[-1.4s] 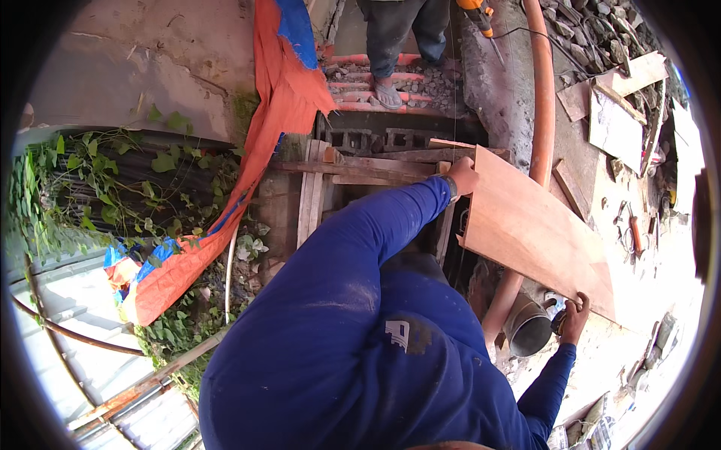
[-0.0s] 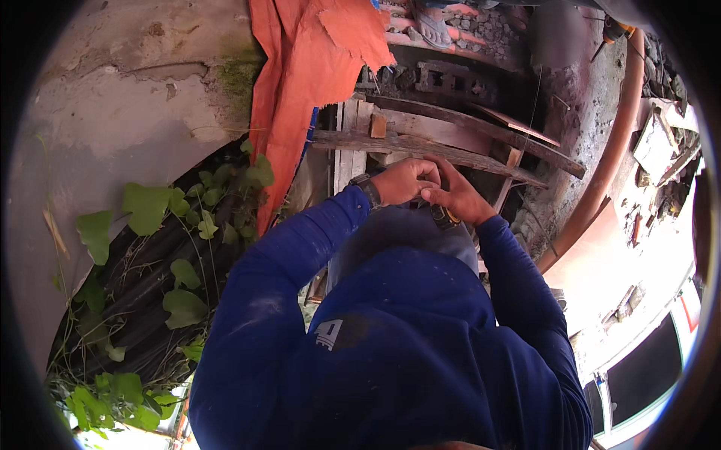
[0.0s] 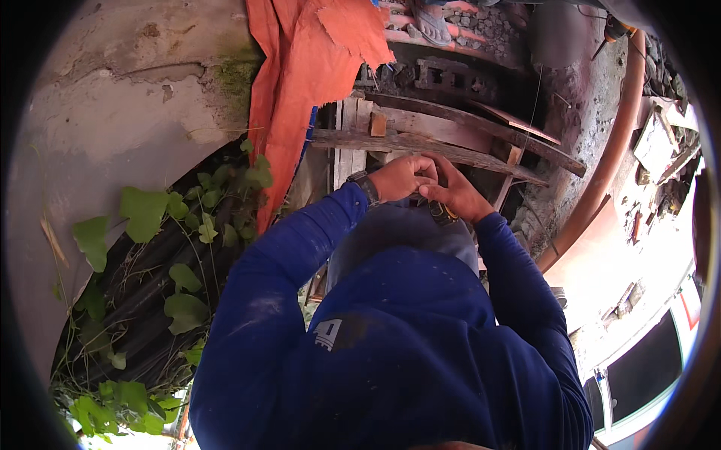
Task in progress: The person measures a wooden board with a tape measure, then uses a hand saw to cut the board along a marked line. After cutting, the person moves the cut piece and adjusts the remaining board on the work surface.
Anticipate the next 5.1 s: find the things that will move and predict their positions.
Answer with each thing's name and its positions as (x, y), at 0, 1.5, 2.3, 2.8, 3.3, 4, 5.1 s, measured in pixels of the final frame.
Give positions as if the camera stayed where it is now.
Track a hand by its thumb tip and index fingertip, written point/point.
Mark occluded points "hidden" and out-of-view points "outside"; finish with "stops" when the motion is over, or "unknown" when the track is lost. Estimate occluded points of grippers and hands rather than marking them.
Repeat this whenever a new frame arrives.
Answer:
yellow and black tape measure: (442, 210) (433, 140) (431, 139) (429, 138) (394, 142) (231, 148) (245, 120)
orange and blue tarp: (304, 62) (284, 23) (304, 29) (315, 35) (328, 31) stops
left hand: (434, 185)/(432, 185) (318, 43)/(317, 42) (336, 62)/(320, 48) (340, 81)/(325, 62) (398, 120)/(405, 116) (259, 122)/(245, 127) (257, 105)/(248, 102)
right hand: (422, 191)/(425, 157) (441, 121)/(439, 130) (437, 122)/(437, 133) (435, 121)/(435, 130) (405, 119)/(393, 121) (437, 119)/(436, 123) (432, 128)/(433, 127)

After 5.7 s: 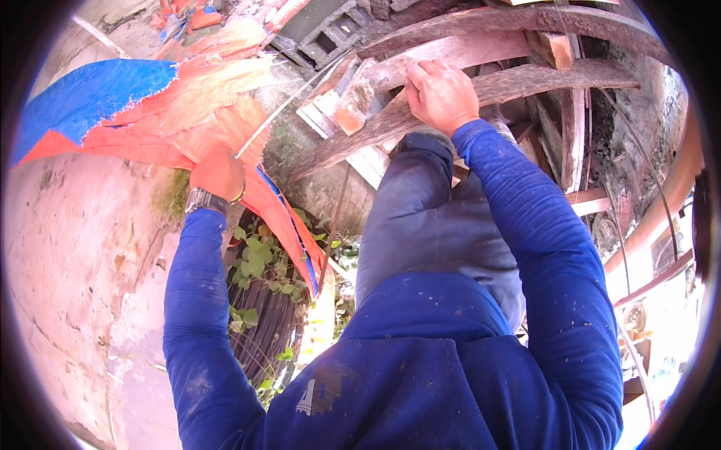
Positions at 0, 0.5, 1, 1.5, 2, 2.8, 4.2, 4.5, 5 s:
yellow and black tape measure: (234, 191) (251, 178) (250, 177) (255, 179) (253, 181) (264, 176) (396, 274) (432, 262) (466, 215)
left hand: (236, 163)/(230, 167) (251, 154)/(243, 156) (250, 154)/(244, 155) (255, 153)/(246, 153) (257, 153)/(245, 155) (254, 151)/(254, 154) (438, 260)/(421, 251) (496, 236)/(464, 229) (535, 187)/(483, 181)

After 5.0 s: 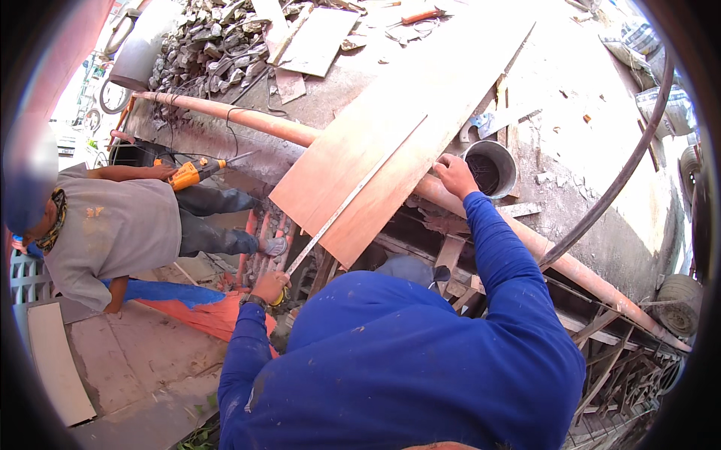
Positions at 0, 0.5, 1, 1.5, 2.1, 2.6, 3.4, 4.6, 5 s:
yellow and black tape measure: (279, 296) (285, 273) (295, 260) (302, 263) (292, 250) (288, 248) stops
left hand: (286, 276)/(286, 288) (294, 254)/(292, 266) (306, 242)/(305, 253) (310, 245)/(314, 250) (298, 230)/(302, 235) (297, 228)/(299, 232) (294, 229)/(294, 240) stops
right hand: (435, 165)/(439, 167) (467, 175)/(471, 165) (462, 155)/(462, 150) (422, 132)/(421, 120) (387, 119)/(387, 114) (385, 117)/(386, 115) stops

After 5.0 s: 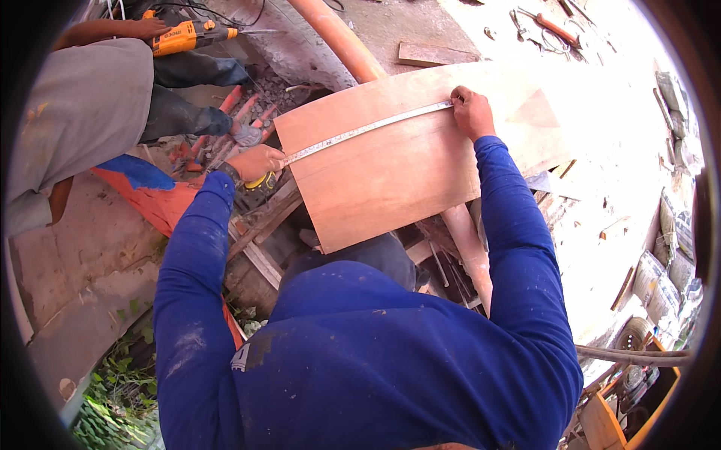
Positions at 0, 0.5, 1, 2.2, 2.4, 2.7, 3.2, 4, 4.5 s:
yellow and black tape measure: (260, 181) (267, 188) (253, 209) (295, 252) stops
left hand: (281, 169)/(281, 173) (286, 171)/(284, 177) (275, 192)/(281, 197) (313, 239)/(316, 247) (315, 239)/(316, 247) (316, 239)/(318, 246) (314, 239)/(316, 246) stops
right hand: (456, 101)/(454, 100) (461, 117)/(460, 115) (474, 148)/(473, 144) (484, 179)/(483, 176) (485, 178)/(484, 176) (486, 179)/(485, 175) (484, 172)/(483, 170) stops

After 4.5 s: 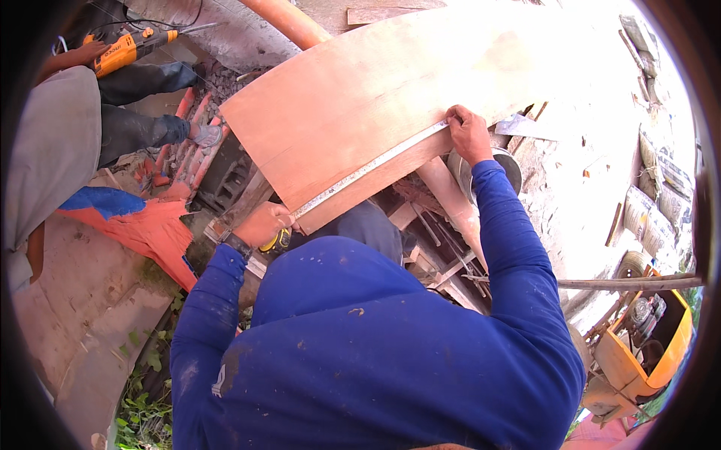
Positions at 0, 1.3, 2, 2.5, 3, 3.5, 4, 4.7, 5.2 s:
long plywood board: (400, 96) (400, 96) (395, 12) (403, 68) (413, 67) (433, 69) (427, 63) stops
yellow and black tape measure: (276, 240) (300, 205) (369, 227) (350, 271) (373, 266) (492, 223) (498, 186) (505, 191) (511, 196)
left hand: (290, 221)/(292, 229) (294, 185)/(304, 178) (226, 57)/(238, 52) (271, 120)/(276, 117) (278, 121)/(283, 118) (255, 138)/(258, 138) (250, 213)/(249, 211) (259, 225)/(259, 222) (268, 229)/(268, 226)
right hand: (452, 121)/(450, 119) (281, 243)/(303, 205) (346, 253)/(367, 233) (329, 290)/(351, 273) (349, 288)/(373, 270) (491, 226)/(502, 225) (501, 188)/(509, 192) (528, 197)/(529, 194) (469, 162)/(470, 160)

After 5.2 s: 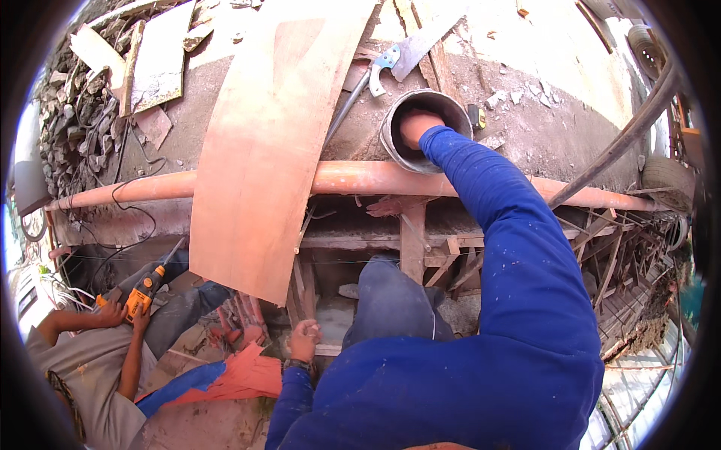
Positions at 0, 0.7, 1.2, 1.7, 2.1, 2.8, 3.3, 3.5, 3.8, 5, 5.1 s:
long plywood board: (274, 118) (274, 118) (274, 118) (274, 118) (274, 118) (274, 118) (242, 149) (254, 138) (259, 142) (272, 132) (272, 132)
hand saw with blue and white handle: (412, 52) (412, 52) (412, 52) (412, 52) (414, 59) (237, 131) (267, 180) (277, 176) (279, 178) (291, 169) (291, 169)
left hand: (315, 326)/(314, 322) (313, 318)/(312, 314) (314, 316)/(314, 313) (321, 354)/(319, 348) (313, 338)/(312, 333) (245, 306)/(244, 300) (229, 193)/(217, 181) (242, 166)/(221, 149) (242, 163)/(221, 145) (246, 164)/(230, 148) (246, 164)/(230, 148)
right hand: (410, 131)/(411, 127) (435, 145)/(432, 140) (367, 52)/(362, 45) (370, 76)/(388, 71) (372, 82)/(381, 82) (308, 165)/(308, 161) (333, 192)/(337, 193) (345, 195)/(352, 191) (347, 198)/(354, 193) (365, 193)/(371, 181) (366, 192)/(370, 182)

